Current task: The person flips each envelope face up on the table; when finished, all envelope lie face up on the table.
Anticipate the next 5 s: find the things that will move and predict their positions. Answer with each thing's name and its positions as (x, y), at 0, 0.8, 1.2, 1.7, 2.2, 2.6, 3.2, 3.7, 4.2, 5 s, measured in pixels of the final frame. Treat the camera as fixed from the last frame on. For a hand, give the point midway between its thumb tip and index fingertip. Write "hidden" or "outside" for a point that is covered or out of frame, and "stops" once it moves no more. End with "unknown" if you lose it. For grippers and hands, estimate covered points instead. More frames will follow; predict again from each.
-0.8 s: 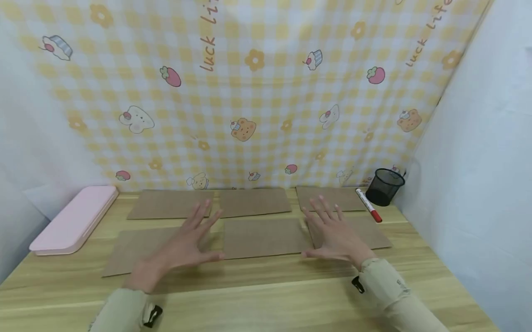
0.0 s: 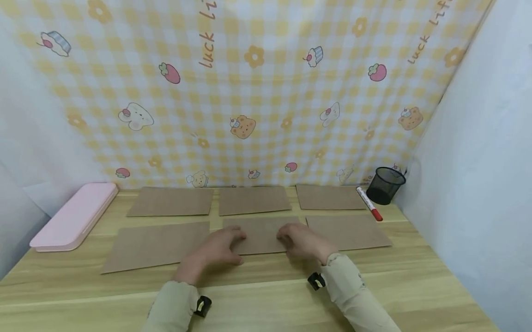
brown paper envelope: (262, 236) (263, 232) (261, 229) (259, 227) (259, 224) (262, 222) (262, 236) stops
left hand: (241, 250) (230, 231) (225, 227) (221, 228) (219, 225) (228, 216) (226, 236) (231, 245) (231, 242) (206, 230)
right hand: (280, 248) (288, 229) (284, 222) (282, 226) (284, 219) (287, 211) (284, 228) (286, 231) (287, 233) (266, 232)

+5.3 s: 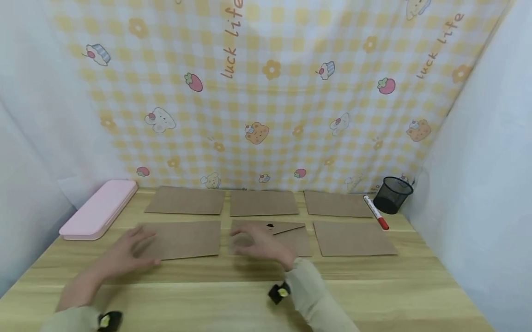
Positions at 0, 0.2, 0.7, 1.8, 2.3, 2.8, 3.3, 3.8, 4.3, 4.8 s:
brown paper envelope: (175, 241) (175, 241) (172, 240) (169, 236) (168, 237) (168, 234) (169, 236) (167, 234) (169, 232) (171, 231)
left hand: (155, 249) (135, 257) (141, 254) (122, 245) (116, 244) (125, 246) (119, 245) (118, 241) (119, 238) (122, 229)
right hand: (229, 244) (194, 253) (189, 255) (190, 243) (203, 239) (199, 231) (198, 230) (197, 230) (198, 228) (202, 226)

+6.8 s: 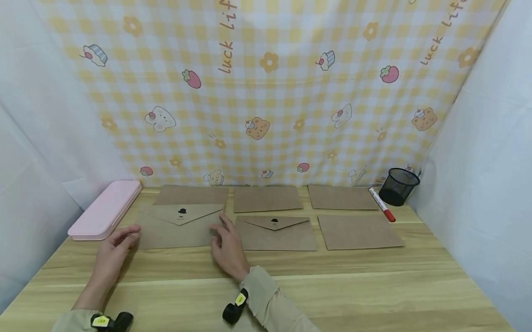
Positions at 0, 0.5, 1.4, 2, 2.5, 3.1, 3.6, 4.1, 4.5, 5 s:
right hand: (208, 235) (208, 235) (208, 238) (205, 239) (202, 245) stops

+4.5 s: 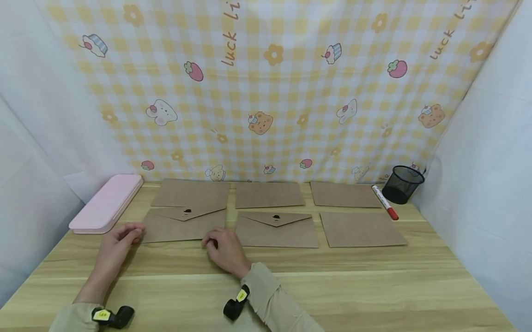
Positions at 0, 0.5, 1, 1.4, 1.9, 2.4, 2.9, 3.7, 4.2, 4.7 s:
left hand: (135, 228) (135, 228) (135, 230) (126, 234) (110, 234) (116, 229) (138, 214) (254, 195) (247, 202) (238, 188)
right hand: (201, 245) (201, 244) (203, 242) (210, 236) (211, 241) (212, 235) (226, 221) (286, 200) (288, 201) (302, 183)

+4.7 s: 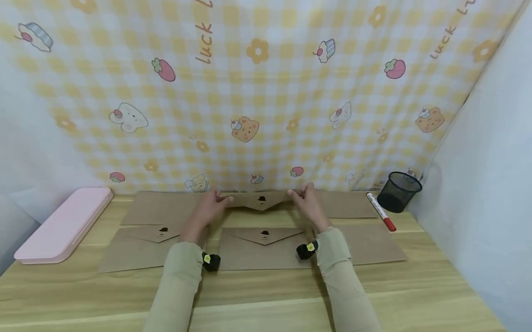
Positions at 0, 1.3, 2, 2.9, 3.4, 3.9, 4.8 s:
left hand: (221, 201) (227, 194) (232, 210) (218, 202) (163, 223) (160, 232) (147, 219)
right hand: (293, 194) (290, 190) (281, 204) (274, 199) (257, 201) (243, 209) (196, 228)

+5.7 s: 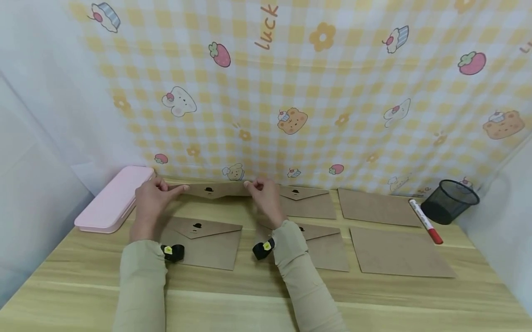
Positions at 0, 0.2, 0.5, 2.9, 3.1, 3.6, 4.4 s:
left hand: (171, 192) (175, 186) (175, 172) (200, 252) (205, 251) (260, 245) (374, 257)
right hand: (244, 189) (245, 183) (248, 177) (287, 207) (314, 212) (403, 248) (428, 268)

